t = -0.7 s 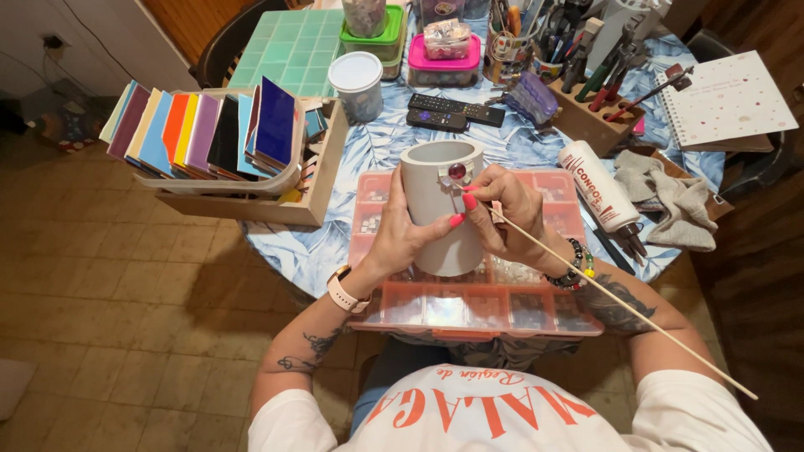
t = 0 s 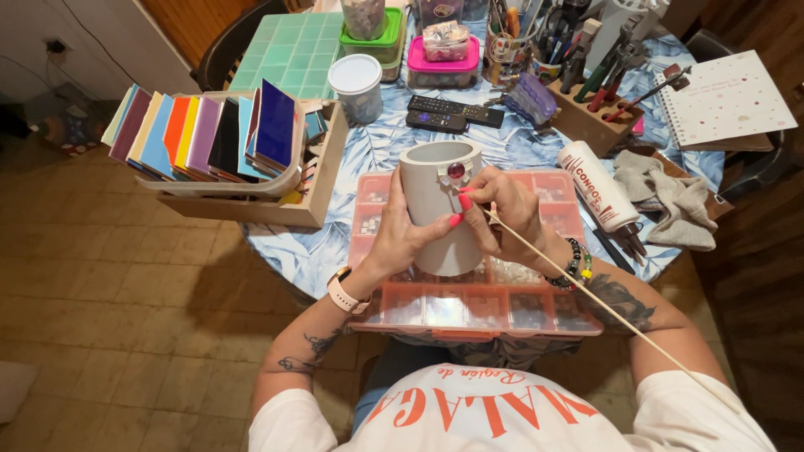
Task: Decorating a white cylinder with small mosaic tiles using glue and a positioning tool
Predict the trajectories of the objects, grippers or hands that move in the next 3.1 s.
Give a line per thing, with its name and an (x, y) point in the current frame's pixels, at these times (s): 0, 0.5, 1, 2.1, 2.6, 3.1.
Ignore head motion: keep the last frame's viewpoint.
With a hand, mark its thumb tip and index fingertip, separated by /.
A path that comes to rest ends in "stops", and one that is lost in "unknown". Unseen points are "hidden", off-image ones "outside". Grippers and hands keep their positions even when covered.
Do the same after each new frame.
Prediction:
long wooden positioning stick: (614, 309) (647, 249) (572, 269) (615, 295) (626, 290) (638, 286)
left hand: (465, 219)/(414, 149) (465, 218)/(413, 152) (451, 214)/(412, 162) (446, 202)/(419, 164) stops
right hand: (462, 200)/(473, 199) (500, 182)/(506, 178) (529, 165)/(502, 160) (498, 203)/(510, 229) (493, 213)/(518, 231) (500, 198)/(522, 238)

